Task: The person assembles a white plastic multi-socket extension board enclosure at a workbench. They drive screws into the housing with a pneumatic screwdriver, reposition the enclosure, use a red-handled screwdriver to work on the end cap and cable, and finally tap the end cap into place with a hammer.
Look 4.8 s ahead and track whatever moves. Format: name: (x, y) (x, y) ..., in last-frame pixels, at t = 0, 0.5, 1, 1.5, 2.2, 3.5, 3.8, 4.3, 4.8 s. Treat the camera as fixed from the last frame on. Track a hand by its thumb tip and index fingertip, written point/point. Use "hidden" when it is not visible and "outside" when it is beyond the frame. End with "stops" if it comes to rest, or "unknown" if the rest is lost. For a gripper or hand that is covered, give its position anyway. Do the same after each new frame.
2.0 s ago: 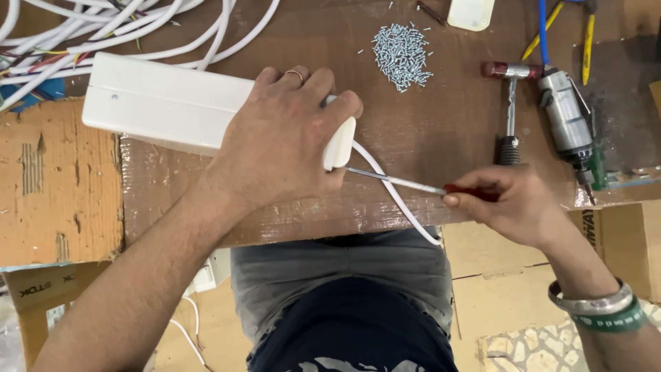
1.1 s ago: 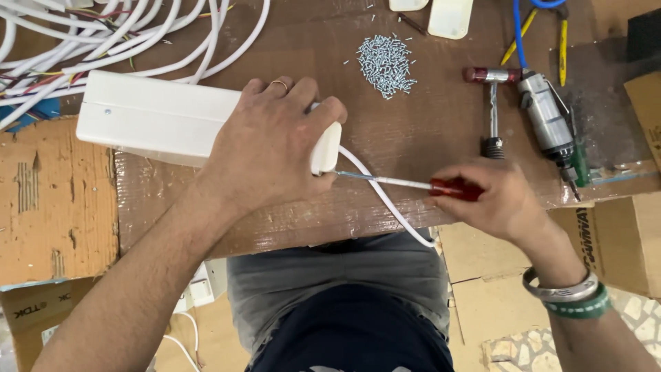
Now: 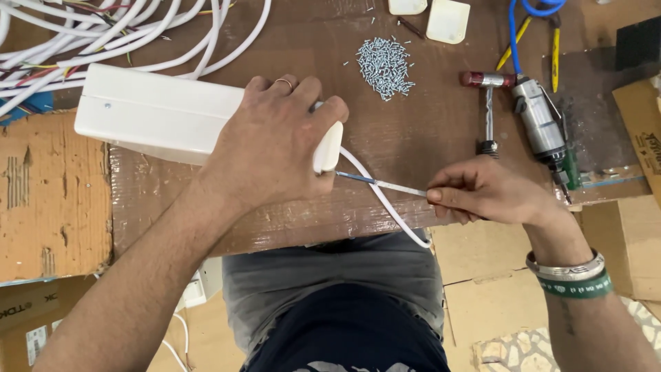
red-handled screwdriver: (415, 191) (414, 190) (406, 185) (402, 184) (441, 86) (384, 234) (416, 243) (420, 241) (432, 214)
small silver screw: hidden hidden hidden hidden hidden (354, 149) (361, 172) (367, 169) (363, 149)
left hand: (320, 171)/(330, 113) (321, 172)/(332, 114) (324, 171)/(334, 112) (326, 172)/(335, 110) (348, 162)/(334, 85) (354, 178)/(365, 176) (354, 171)/(365, 170) (360, 168)/(369, 168) (390, 200)/(385, 170)
right hand: (435, 202)/(432, 207) (426, 206)/(427, 193) (413, 195)/(410, 191) (399, 193)/(403, 185) (423, 102)/(429, 96) (403, 265)/(381, 246) (431, 283)/(428, 260) (433, 280)/(435, 255) (455, 250)/(443, 238)

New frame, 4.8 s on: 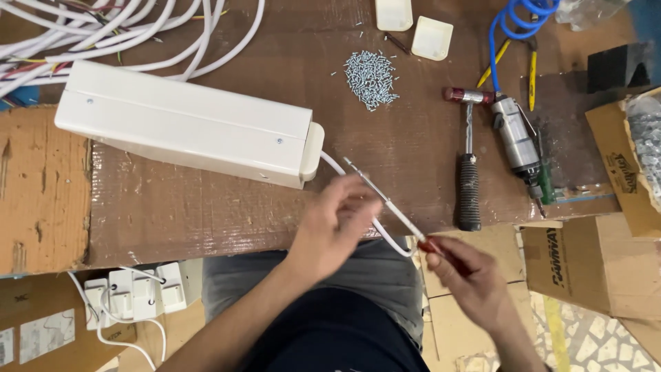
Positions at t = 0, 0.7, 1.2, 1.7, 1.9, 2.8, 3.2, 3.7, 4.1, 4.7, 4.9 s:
white box enclosure with end cap and cable: (188, 124) (191, 125) (196, 127) (196, 128) (195, 128) (201, 133) (191, 138) (199, 135) (196, 134) (197, 136) (200, 138)
red-handled screwdriver: (411, 226) (421, 188) (422, 171) (417, 172) (413, 172) (421, 175) (415, 175) (424, 173) (414, 181) (428, 180) (419, 174)
small silver screw: (347, 161) (332, 141) (334, 142) (332, 145) (330, 143) (345, 151) (332, 152) (337, 151) (334, 151) (360, 136) (360, 126)
left hand: (371, 211)/(367, 181) (323, 150)/(312, 110) (322, 156)/(314, 101) (318, 158)/(314, 104) (319, 156)/(314, 103) (317, 205)/(315, 132) (306, 191)/(313, 136) (311, 181)/(324, 119) (311, 178)/(322, 115) (312, 179)/(321, 123) (314, 183)/(327, 119)
right hand: (431, 262)/(421, 250) (443, 219)/(445, 191) (444, 198)/(439, 170) (444, 197)/(446, 182) (442, 184)/(437, 188) (445, 199)/(441, 176) (440, 199)/(439, 169) (442, 195)/(443, 167) (440, 201)/(436, 192) (452, 198)/(442, 195) (439, 196)/(433, 196)

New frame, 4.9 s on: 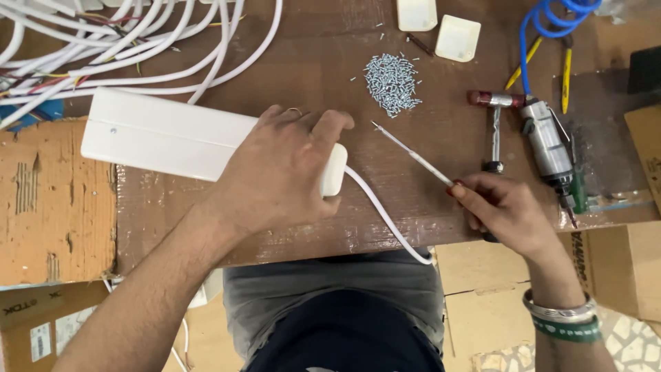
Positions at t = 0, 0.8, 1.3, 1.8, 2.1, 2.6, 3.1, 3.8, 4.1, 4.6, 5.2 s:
white box enclosure with end cap and cable: (211, 143) (208, 143) (202, 142) (203, 140) (197, 141) (204, 141) (207, 139) (207, 141) (206, 140) (204, 144) (202, 145)
red-handled screwdriver: (438, 175) (430, 191) (432, 182) (433, 169) (425, 176) (434, 175) (434, 172) (433, 174) (429, 178) (427, 177) (422, 169)
small silver screw: (375, 124) (347, 155) hidden hidden hidden hidden hidden hidden hidden hidden hidden
left hand: (327, 189)/(339, 123) (331, 191)/(336, 111) (332, 187)/(334, 106) (330, 182)/(334, 103) (342, 183)/(338, 101) (312, 144)/(272, 116) (314, 146)/(273, 113) (309, 157)/(273, 121) (312, 150)/(273, 119) (295, 130)/(270, 118) (265, 124)/(267, 121)
right hand: (459, 198)/(453, 197) (457, 219)/(454, 191) (454, 202)/(460, 179) (458, 191)/(454, 168) (457, 185)/(450, 191) (463, 181)/(460, 185) (464, 183)/(459, 196) (460, 203)/(456, 180) (456, 206)/(456, 196) (459, 191)/(450, 200) (454, 204)/(454, 177)

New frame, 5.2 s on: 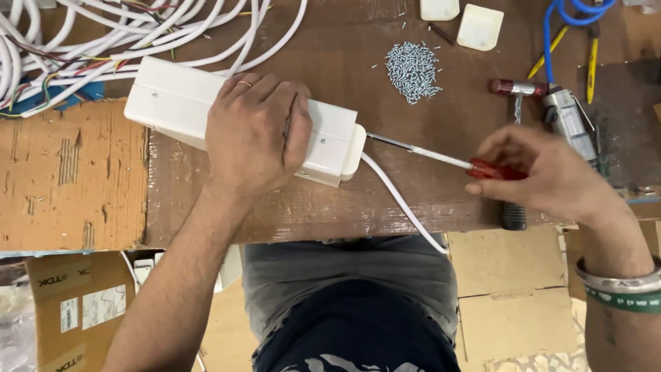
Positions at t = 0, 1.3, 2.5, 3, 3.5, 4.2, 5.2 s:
red-handled screwdriver: (449, 160) (455, 166) (458, 167) (460, 156) (457, 162) (436, 213) (431, 212)
left hand: (303, 103)/(303, 101) (315, 112)/(303, 99) (317, 112)/(302, 95) (314, 108)/(302, 94) (312, 110)/(303, 96) (311, 103)/(309, 101) (176, 73)/(172, 62)
right hand: (481, 196)/(482, 169) (481, 180)/(477, 176) (481, 180)/(474, 179) (475, 179)/(484, 156) (478, 178)/(471, 180) (461, 241)/(459, 214) (450, 237)/(455, 223)

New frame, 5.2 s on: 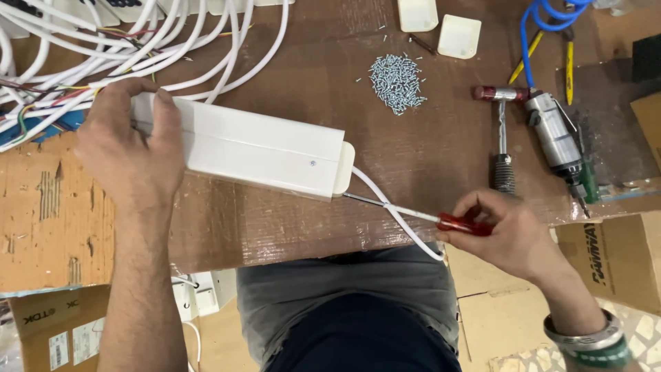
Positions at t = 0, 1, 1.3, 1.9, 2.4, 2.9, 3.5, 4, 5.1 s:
left hand: (156, 98)/(151, 87) (158, 97)/(153, 86) (157, 96)/(151, 88) (155, 102)/(156, 92) (154, 104)/(156, 95) (150, 105)/(152, 91) (143, 99)/(146, 89) stops
right hand: (445, 239)/(449, 225) (450, 226)/(445, 232) (450, 230)/(451, 215) (451, 238)/(449, 234) (457, 235)/(450, 222) (453, 233)/(448, 232) (450, 234)/(462, 215) (455, 245)/(452, 236) (456, 241)/(457, 216)

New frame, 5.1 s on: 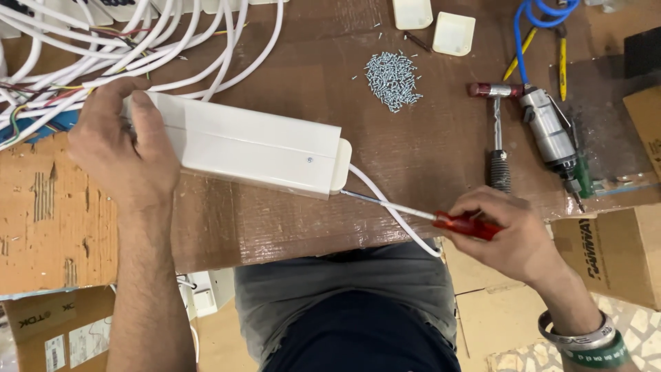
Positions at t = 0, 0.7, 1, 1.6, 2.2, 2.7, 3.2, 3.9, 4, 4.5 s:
white box enclosure with end cap and cable: (234, 145) (232, 145) (231, 144) (230, 146) (231, 144) (231, 149) (232, 149) (223, 163) (223, 174) (231, 208)
red-handled screwdriver: (423, 214) (426, 206) (423, 209) (422, 209) (449, 180) (443, 168) (437, 171) (477, 161) (478, 142) (490, 141)
left hand: (138, 95)/(143, 85) (136, 94)/(141, 84) (136, 95)/(140, 82) (133, 95)/(137, 85) (138, 98)/(143, 86) (136, 102)/(142, 90) (138, 98)/(143, 91) (126, 120)/(127, 104) (128, 132)/(125, 113) (117, 205)/(99, 191)
right hand: (452, 236)/(452, 212) (455, 226)/(459, 208) (453, 223)/(452, 212) (454, 211)/(445, 217) (487, 196)/(478, 186) (466, 192)/(477, 164) (466, 186)/(463, 172) (473, 196)/(489, 169) (457, 183)/(483, 151) (344, 262)/(341, 208)

